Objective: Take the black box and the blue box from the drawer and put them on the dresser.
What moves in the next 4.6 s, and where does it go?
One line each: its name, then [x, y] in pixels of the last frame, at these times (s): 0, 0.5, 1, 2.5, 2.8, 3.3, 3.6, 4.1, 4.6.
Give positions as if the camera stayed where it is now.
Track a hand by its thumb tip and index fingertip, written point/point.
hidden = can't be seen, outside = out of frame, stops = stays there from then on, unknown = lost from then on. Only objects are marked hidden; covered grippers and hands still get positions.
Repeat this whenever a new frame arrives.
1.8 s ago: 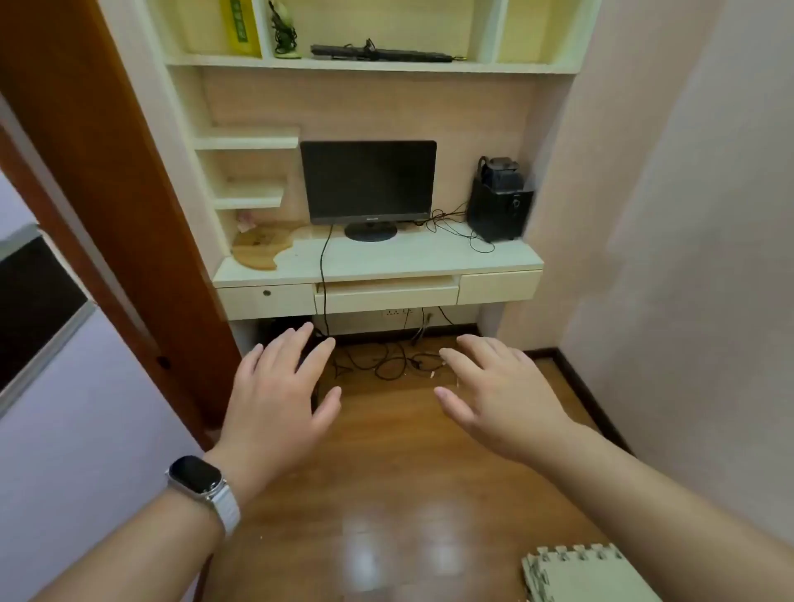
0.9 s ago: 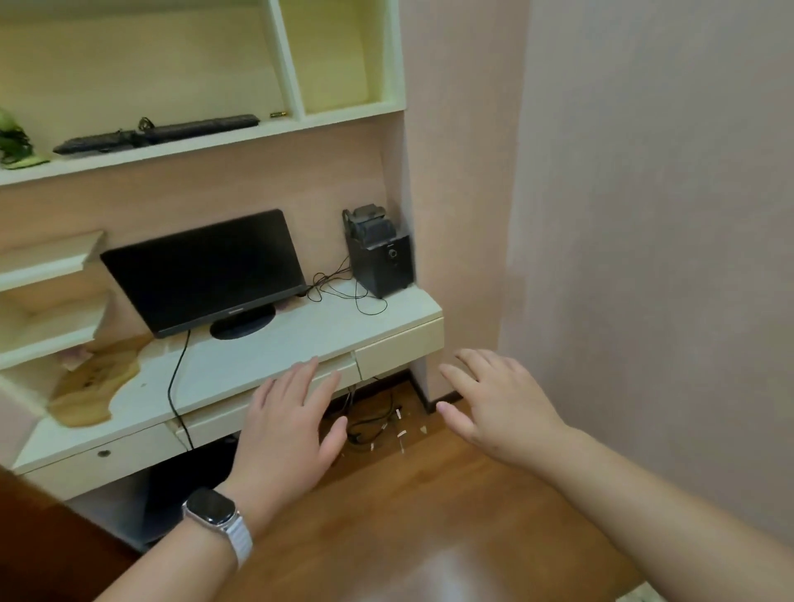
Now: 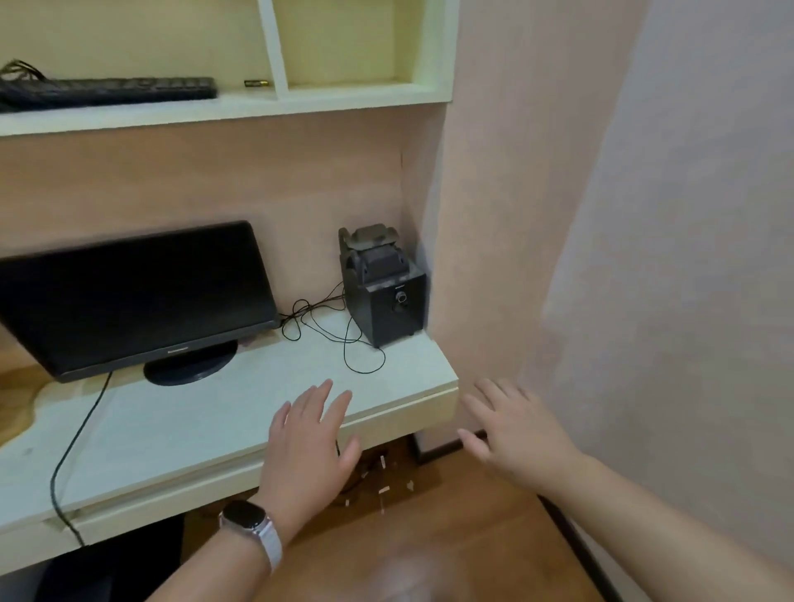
cream desk drawer: [403, 420] [403, 420] [403, 420] [409, 427] [414, 436] stops
black screwdriver box: hidden hidden hidden [391, 429] [391, 429] [391, 429] [391, 429] [390, 447] [392, 441]
left hand: [354, 439]/[345, 402] [355, 391]/[342, 374] [352, 418]/[333, 423] [366, 454]/[348, 467] [374, 477]/[354, 488] [378, 468]/[360, 467] [406, 434]/[383, 430] [401, 449]/[364, 440] [392, 437]/[383, 442]
right hand: [465, 436]/[474, 413] [453, 379]/[456, 359] [457, 369]/[464, 359] [462, 422]/[473, 424] [473, 441]/[486, 440] [460, 428]/[460, 422] [418, 429]/[414, 409] [414, 433]/[412, 422] [415, 432]/[410, 411]

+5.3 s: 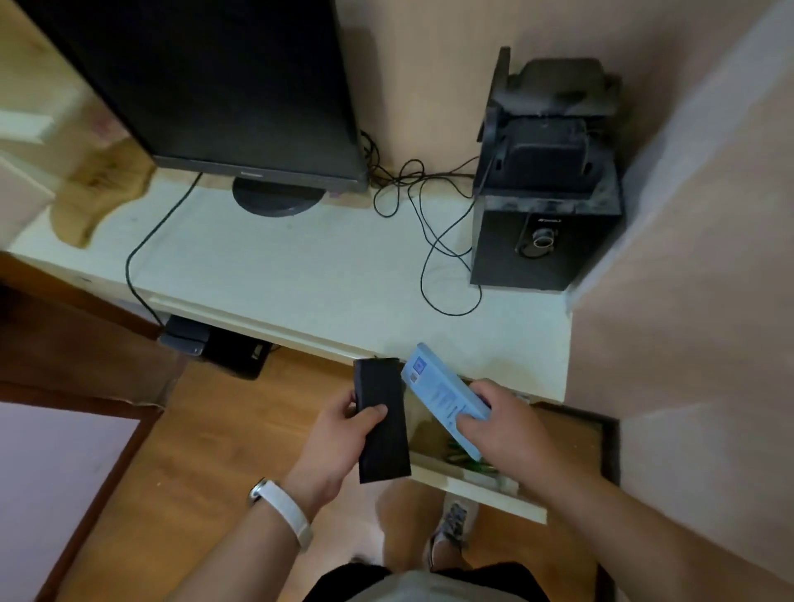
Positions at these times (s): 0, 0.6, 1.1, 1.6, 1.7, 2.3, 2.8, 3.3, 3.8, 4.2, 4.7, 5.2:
black screwdriver box: [382, 418] [106, 561] outside outside outside hidden hidden hidden hidden hidden hidden hidden
light blue box: [447, 400] [207, 492] outside outside outside outside hidden hidden hidden hidden hidden hidden
left hand: [383, 408]/[381, 398] [99, 547]/[101, 537] outside outside outside unknown
right hand: [457, 413]/[461, 405] [209, 518]/[212, 506] outside outside outside outside unknown

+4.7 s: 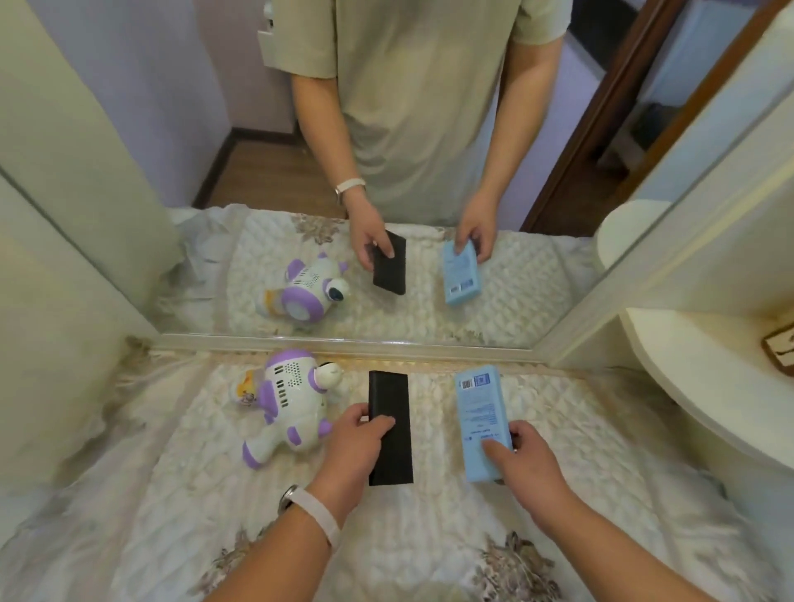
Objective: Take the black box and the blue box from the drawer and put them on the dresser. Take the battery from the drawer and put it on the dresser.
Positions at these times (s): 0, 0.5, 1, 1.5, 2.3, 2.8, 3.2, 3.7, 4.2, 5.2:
light blue box: [484, 423] [459, 419] [460, 419] [460, 414] [460, 414] hidden hidden hidden hidden hidden
left hand: [389, 417]/[386, 412] [388, 414]/[386, 409] [390, 436]/[372, 404] [406, 491]/[396, 447] outside unknown
right hand: [489, 443]/[493, 435] [463, 429]/[467, 425] [465, 428]/[478, 419] [476, 455]/[473, 422] outside unknown

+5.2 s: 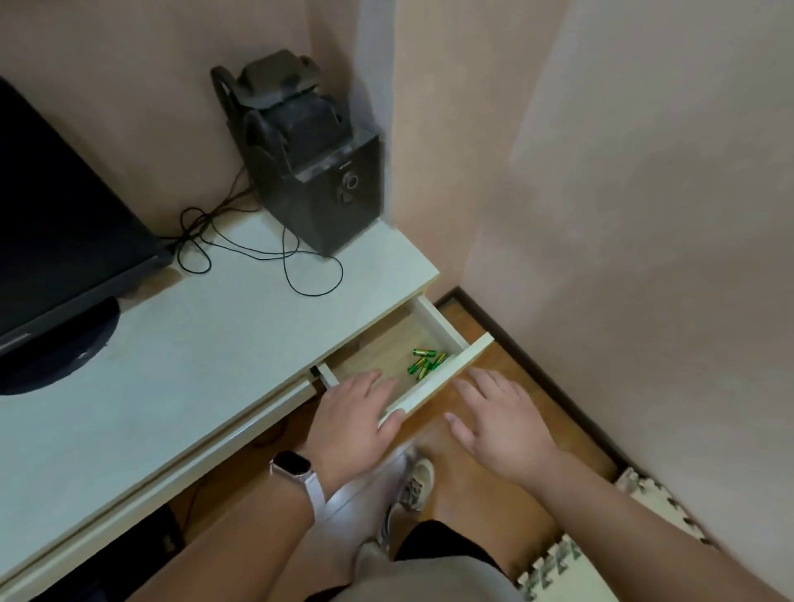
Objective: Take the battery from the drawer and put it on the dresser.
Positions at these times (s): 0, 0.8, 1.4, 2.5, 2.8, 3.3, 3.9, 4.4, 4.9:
bunch of green batteries: [423, 360] [423, 360] [426, 358] [430, 339] [437, 338] [448, 345] [453, 370] [458, 372] [461, 366]
left hand: [402, 404]/[399, 371] [418, 358]/[420, 339] [430, 367]/[424, 356] [428, 344]/[430, 342] [432, 346]/[438, 347] [446, 347]/[450, 349] [452, 383]/[446, 374] [428, 365]/[425, 365] [430, 361]/[423, 363]
right hand: [446, 414]/[451, 383] [444, 360]/[460, 340] [443, 363]/[460, 349] [437, 363]/[446, 348] [432, 346]/[431, 346] [452, 358]/[441, 350] [458, 357]/[447, 361] [451, 371]/[450, 366] [452, 366]/[453, 362]

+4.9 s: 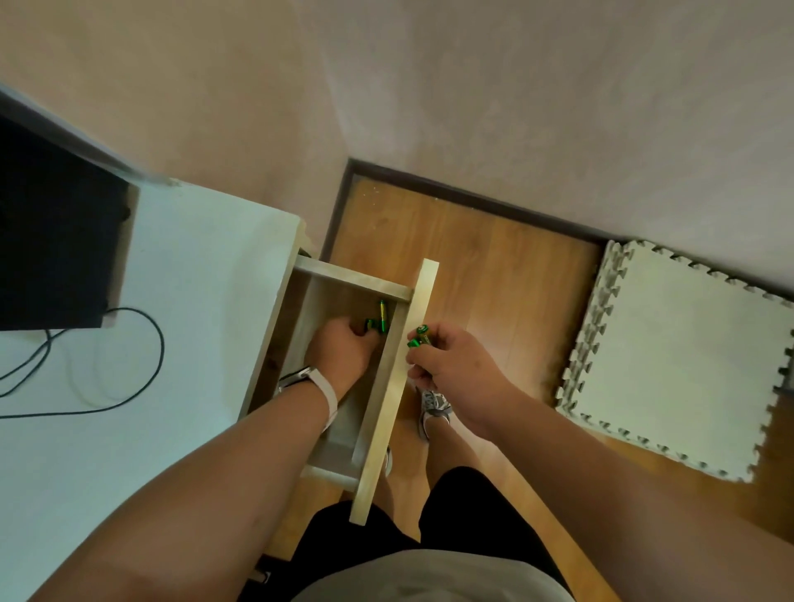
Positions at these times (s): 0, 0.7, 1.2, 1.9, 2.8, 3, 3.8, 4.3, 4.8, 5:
bunch of green batteries: [419, 339] [423, 343] [433, 344] [486, 461] outside outside outside outside outside outside
bunch of green batteries: [378, 321] [386, 305] [382, 336] [365, 451] outside outside hidden hidden outside outside
left hand: [375, 330]/[368, 339] [388, 310]/[387, 317] [385, 339]/[384, 332] [383, 409]/[403, 408] outside outside outside outside outside outside
right hand: [408, 350]/[406, 337] [414, 355]/[408, 343] [423, 357]/[417, 345] [482, 448]/[461, 435] outside outside outside outside outside outside

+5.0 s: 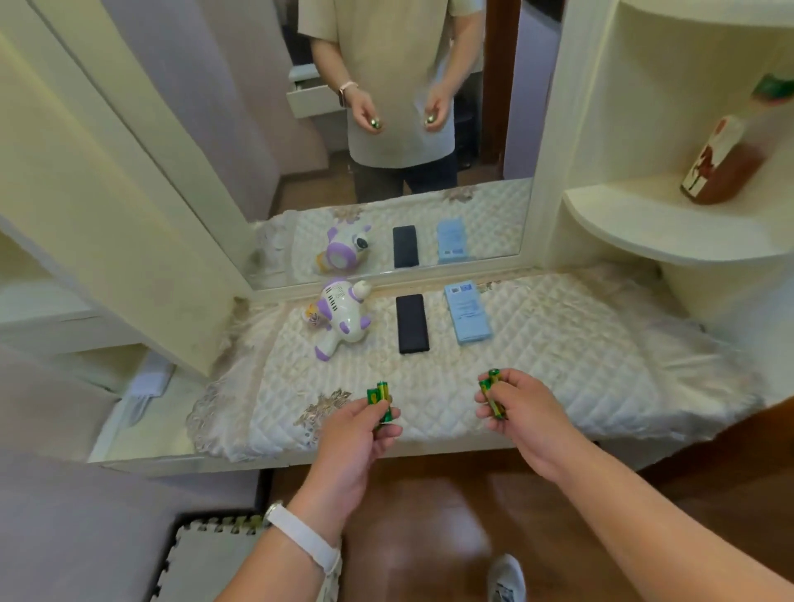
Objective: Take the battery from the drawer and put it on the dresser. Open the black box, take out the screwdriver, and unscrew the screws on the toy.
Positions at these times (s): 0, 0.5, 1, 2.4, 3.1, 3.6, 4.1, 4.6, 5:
black screwdriver box: [412, 323] [412, 323] [412, 323] [413, 322] [419, 281] [461, 215] [491, 198] [481, 187] [446, 187]
bunch of green batteries: [493, 393] [485, 348] [470, 344] [448, 355] stops
bunch of green batteries: [380, 400] [409, 358] [433, 357] stops
left hand: [385, 403]/[392, 400] [415, 357]/[420, 357] [434, 358]/[440, 361] [405, 328]/[399, 331] [409, 270]/[414, 295] [453, 220]/[460, 219] [475, 151]/[488, 153] [465, 148]/[471, 139] [422, 136]/[434, 141]
right hand: [487, 387]/[476, 382] [483, 345]/[474, 342] [465, 348]/[464, 351] [415, 324]/[424, 319] [427, 265]/[422, 286] [462, 196]/[457, 202] [497, 197]/[489, 178] [491, 180]/[484, 175] [472, 202]/[468, 214]

